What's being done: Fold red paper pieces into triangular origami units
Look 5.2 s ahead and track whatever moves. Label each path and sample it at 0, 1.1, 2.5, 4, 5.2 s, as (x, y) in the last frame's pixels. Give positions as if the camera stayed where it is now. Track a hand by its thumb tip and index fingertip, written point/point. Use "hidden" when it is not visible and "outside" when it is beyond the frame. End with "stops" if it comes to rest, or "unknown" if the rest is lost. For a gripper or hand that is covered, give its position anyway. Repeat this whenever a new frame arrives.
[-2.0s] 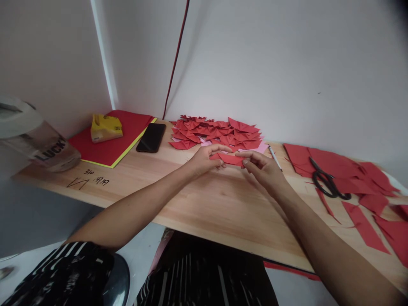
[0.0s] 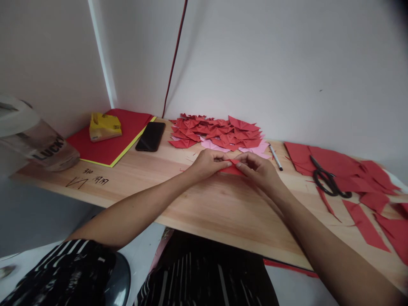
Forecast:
right hand: (236, 164)/(235, 164) (236, 165)/(235, 164) (235, 168)/(241, 177) (237, 171)/(237, 168) (237, 169)/(239, 176)

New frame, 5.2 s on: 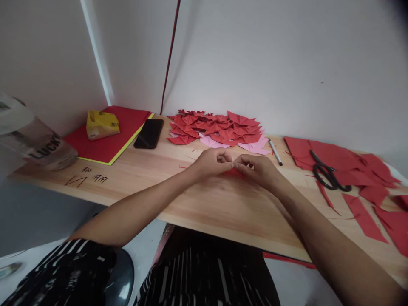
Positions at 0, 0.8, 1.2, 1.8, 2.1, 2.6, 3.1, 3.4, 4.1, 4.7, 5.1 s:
red paper strip: (233, 171) (231, 172) (229, 169) (228, 166) (227, 166) (226, 166) (221, 161) hidden hidden (226, 162) (225, 161)
left hand: (230, 167)/(230, 166) (229, 168)/(229, 170) (232, 161)/(227, 166) (225, 170)/(222, 173) (224, 172)/(224, 173) (220, 172)/(225, 169) (212, 170)/(217, 164) (221, 174)/(227, 163) (219, 174)/(226, 164) (221, 162)/(217, 165) (224, 162)/(219, 164)
right hand: (236, 165)/(238, 172) (235, 167)/(236, 173) (233, 162)/(235, 166) (230, 167)/(231, 168) (230, 171)/(228, 169) (228, 171)/(226, 161) (225, 173)/(225, 163) (228, 173)/(223, 164) (224, 172)/(224, 161) (231, 167)/(228, 165) (234, 163)/(229, 164)

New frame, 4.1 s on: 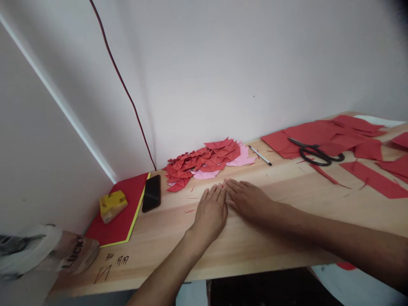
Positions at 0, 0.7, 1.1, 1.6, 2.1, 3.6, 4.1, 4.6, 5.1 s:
left hand: (223, 204)/(225, 191) (220, 191)/(218, 195) (222, 191)/(219, 193) (223, 186)/(223, 189) (223, 187)/(221, 190) (223, 191)/(224, 192) (221, 193)/(222, 194) (217, 195)/(220, 197) (220, 196)/(220, 196)
right hand: (226, 200)/(222, 188) (230, 191)/(228, 191) (231, 187)/(228, 189) (228, 185)/(230, 189) (227, 184)/(231, 188) (235, 181)/(231, 182) (234, 196)/(224, 190) (234, 197)/(231, 192) (235, 200)/(227, 189)

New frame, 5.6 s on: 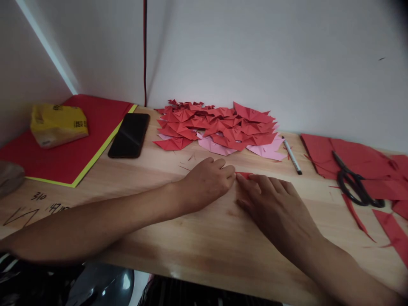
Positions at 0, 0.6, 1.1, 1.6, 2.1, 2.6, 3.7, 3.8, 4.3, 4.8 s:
red paper strip: (241, 175) (241, 175) (238, 176) (238, 176) (238, 175) (240, 176) (240, 175) (239, 176) (236, 177) (239, 191)
left hand: (225, 181)/(228, 178) (223, 181)/(226, 179) (223, 180)/(225, 179) (221, 181)/(223, 180) (222, 181)/(218, 183) (231, 189)/(235, 178) (229, 179)/(225, 176) (228, 177)/(225, 177) (229, 176)/(228, 179) (233, 188)/(239, 195)
right hand: (244, 195)/(240, 177) (242, 193)/(243, 175) (242, 192)/(243, 175) (243, 192)/(245, 175) (245, 191)/(249, 176) (246, 193)/(248, 177) (252, 179)/(247, 170) (249, 179)/(245, 174) (245, 179)/(245, 182) (247, 186)/(246, 189)

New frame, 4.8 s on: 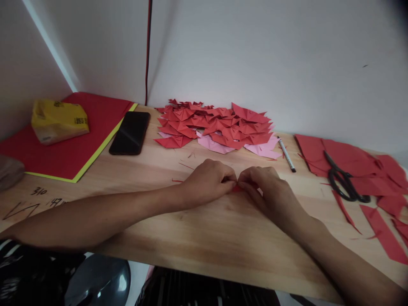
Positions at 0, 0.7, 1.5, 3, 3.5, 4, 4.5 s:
red paper strip: (237, 187) (235, 169) (233, 159) (237, 165) (237, 164) (244, 169) (251, 166)
left hand: (232, 183)/(236, 190) (241, 170)/(243, 170) (236, 171)/(239, 172) (237, 181)/(239, 183) (235, 178)/(240, 181) (234, 180)/(240, 162) (250, 180)/(246, 187)
right hand: (244, 182)/(243, 185) (252, 177)/(247, 165) (242, 177)/(236, 177) (239, 174)/(244, 184) (237, 174)/(244, 185) (239, 171)/(238, 175) (248, 168)/(245, 173)

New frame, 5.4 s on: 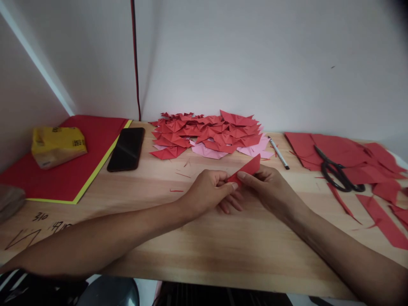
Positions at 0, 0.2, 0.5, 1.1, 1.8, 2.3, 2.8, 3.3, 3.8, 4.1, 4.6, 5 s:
red paper strip: (245, 171) (246, 171) (248, 171) (243, 179) (238, 182) (238, 190) (239, 186) (243, 195) (243, 196) (245, 199) (242, 207) (244, 203)
left hand: (242, 185)/(240, 191) (241, 180)/(238, 188) (241, 179)/(239, 190) (232, 179)/(229, 191) (233, 183)/(233, 186) (232, 183)/(231, 192) (233, 184)/(227, 193) (231, 191)/(223, 201) (230, 189)/(229, 201) (232, 190)/(230, 199) (228, 195)/(227, 200) (234, 192)/(230, 199)
right hand: (239, 175)/(237, 181) (241, 173)/(239, 178) (243, 172)/(242, 179) (254, 165)/(244, 164) (245, 175)/(249, 186) (239, 181)/(241, 190) (240, 178)/(244, 188) (238, 184)/(239, 193) (239, 183)/(239, 189) (242, 184)/(239, 189) (238, 188)/(237, 192) (239, 182)/(239, 189)

